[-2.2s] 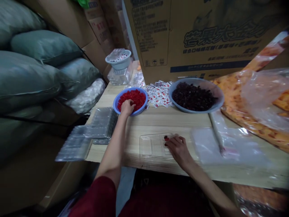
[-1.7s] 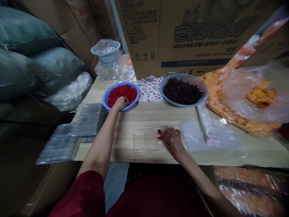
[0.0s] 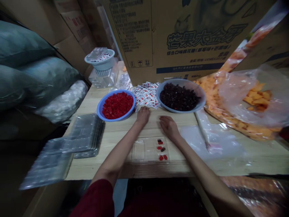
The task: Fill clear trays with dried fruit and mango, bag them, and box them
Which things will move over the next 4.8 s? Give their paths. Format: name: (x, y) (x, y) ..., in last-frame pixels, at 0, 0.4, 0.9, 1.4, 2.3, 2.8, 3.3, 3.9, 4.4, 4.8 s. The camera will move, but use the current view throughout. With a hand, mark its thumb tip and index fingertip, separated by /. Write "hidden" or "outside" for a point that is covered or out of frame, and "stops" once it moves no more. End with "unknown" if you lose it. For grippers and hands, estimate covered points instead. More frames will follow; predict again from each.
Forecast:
white and red sachet: hidden (140, 129) (151, 142) (148, 143) (150, 142) stops
white and red sachet: hidden hidden (168, 131) (152, 142) (149, 153) stops
orange mango piece: hidden hidden hidden hidden hidden hidden hidden (143, 152) (138, 144) (136, 143)
orange mango piece: hidden hidden hidden hidden hidden hidden hidden (145, 158) (149, 151) (144, 156)
left hand: (147, 112)/(150, 112) (138, 134)/(142, 130) (150, 140)/(152, 137) (148, 144)/(149, 146) (143, 149)/(144, 145) (144, 148)/(144, 144) (151, 144)/(152, 141) (145, 153)/(146, 145) (140, 145)/(138, 133) (138, 143)/(141, 136)
right hand: (161, 122)/(158, 120) (154, 107)/(151, 107) (166, 131)/(164, 127) (154, 150)/(150, 142) (248, 98)/(249, 99) (239, 104)/(240, 103) unknown

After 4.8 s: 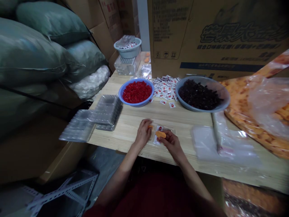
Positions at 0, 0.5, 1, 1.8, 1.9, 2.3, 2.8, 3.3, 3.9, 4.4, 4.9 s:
clear flat lid: hidden hidden hidden hidden hidden hidden hidden (98, 95) (147, 124) (146, 127) (146, 130)
orange mango piece: (150, 127) (150, 127) (142, 127) (152, 127) stops
orange mango piece: (161, 134) (160, 133) (148, 127) (148, 134) stops
left hand: (151, 128)/(154, 122) (147, 128)/(150, 125) (145, 129)/(144, 125) (167, 143)/(169, 128) (167, 142)/(167, 127) (98, 117)/(97, 114) (112, 111)/(112, 114) (103, 108)/(104, 110) (156, 132)/(155, 134) (153, 135)/(153, 137) (152, 136)/(153, 137)
right hand: (159, 137)/(161, 134) (159, 136)/(160, 133) (151, 130)/(147, 125) (168, 123)/(157, 123) (171, 123)/(159, 124) (156, 144)/(156, 127) (162, 145)/(158, 129) (160, 142)/(162, 128) (157, 127)/(148, 120) (155, 131)/(146, 125) (152, 134)/(145, 127)

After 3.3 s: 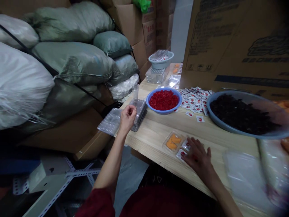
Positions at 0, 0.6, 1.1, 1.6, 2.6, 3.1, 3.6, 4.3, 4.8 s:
clear compartment tray: (183, 148) (183, 148) (183, 148) (183, 148) (183, 148) (183, 148) (183, 148) (183, 148) (191, 157)
clear flat lid: (135, 98) (174, 131) (173, 135) (172, 138) (173, 140) (178, 135) (186, 149) (185, 147) (191, 156)
clear flat lid: hidden hidden hidden hidden (163, 142) (153, 129) (151, 128) stops
white and red sachet: (186, 145) (186, 145) (186, 145) (186, 145) (186, 145) (186, 145) (186, 145) (186, 145) (194, 150)
white and red sachet: (182, 155) (182, 155) (182, 155) (182, 155) (182, 155) (182, 155) (182, 155) (182, 155) (190, 163)
orange mango piece: (176, 139) (176, 139) (176, 139) (176, 139) (176, 139) (176, 139) (176, 139) (176, 139) (179, 145)
orange mango piece: (172, 145) (172, 145) (172, 145) (172, 145) (172, 145) (172, 145) (172, 145) (172, 145) (177, 154)
pair of red dried fruit pieces: hidden (198, 165) (198, 165) (198, 165) (198, 165) (198, 165) (198, 165) (198, 165) (208, 174)
left hand: (137, 109)/(137, 111) (184, 142)/(182, 144) (180, 144)/(179, 147) (178, 145)/(178, 147) (177, 147)/(177, 148) (157, 128)/(157, 129) (176, 136)/(173, 126) (175, 135)/(173, 128) (179, 144)/(174, 138)
right hand: (184, 155)/(187, 140) (185, 137)/(174, 129) (181, 141)/(171, 132) (179, 143)/(170, 135) (179, 143)/(170, 137) (177, 140)/(183, 131) (187, 172)/(187, 158) (204, 155)/(207, 147) (212, 162)/(217, 152)

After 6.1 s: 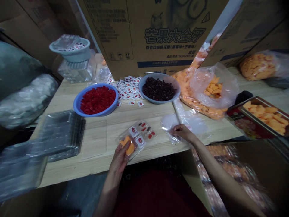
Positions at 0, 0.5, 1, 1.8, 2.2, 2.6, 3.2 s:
clear compartment tray: (136, 137) (157, 133) (159, 141) (173, 132) (173, 132) (169, 139) (223, 158)
clear flat lid: (136, 137) (156, 132) (158, 140) (171, 132) (172, 132) (168, 138) (216, 157)
clear packaging bag: (180, 127) (183, 127) (182, 127) (175, 132) (174, 132) (169, 138) (218, 157)
white and red sachet: (134, 131) (153, 127) (158, 133) (170, 128) (171, 128) (166, 132) hidden
white and red sachet: (140, 141) (159, 137) (162, 145) (172, 140) (176, 138) (171, 143) hidden
orange mango piece: (126, 142) (144, 135) (147, 141) (162, 135) (164, 135) (157, 143) (232, 151)
orange mango piece: (130, 149) (149, 143) (151, 150) (164, 142) (161, 146) (159, 149) (236, 160)
pair of red dried fruit pieces: (151, 134) (169, 132) (170, 142) hidden hidden hidden hidden
left hand: (131, 143)/(129, 139) (149, 137)/(147, 134) (153, 142)/(150, 139) (160, 139)/(158, 136) (160, 143)/(154, 143) (152, 140)/(149, 146) (149, 143)/(148, 141)
right hand: (168, 132)/(174, 135) (171, 132)/(174, 134) (172, 131)/(170, 131) (168, 140)/(167, 143) (161, 148)/(159, 150) (154, 165)/(154, 146) (250, 171)/(243, 153)

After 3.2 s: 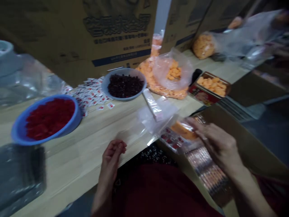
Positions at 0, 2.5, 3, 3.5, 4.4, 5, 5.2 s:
left hand: (122, 145)/(122, 142) outside outside unknown

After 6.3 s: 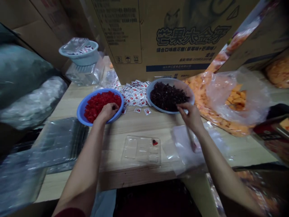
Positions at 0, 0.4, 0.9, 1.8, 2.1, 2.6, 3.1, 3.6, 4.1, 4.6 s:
white and red sachet: (138, 110) (138, 110) (138, 110) (138, 110) (138, 110) (138, 110) (138, 110) (138, 110) (139, 125) (140, 146)
white and red sachet: (147, 112) (147, 112) (147, 112) (147, 112) (147, 112) (147, 112) (147, 112) (147, 112) (147, 112) (153, 122)
dark dried fruit piece: hidden hidden (162, 142) (153, 154) stops
left hand: (118, 110)/(119, 110) (112, 107)/(111, 106) (154, 155)/(157, 154) (113, 110)/(113, 109) (117, 108)/(117, 105) (109, 106)/(109, 104) (153, 165)/(155, 164) (141, 141)/(143, 137) (137, 116)/(138, 115) (137, 146)/(140, 142)
right hand: (176, 114)/(173, 113) (178, 101)/(175, 101) (166, 139)/(166, 141) (160, 153)/(155, 150) (156, 161)/(150, 158) (156, 150)/(151, 143) (155, 167)/(153, 156) (155, 165)/(150, 163) (149, 122)/(147, 117) (152, 125)/(150, 122)

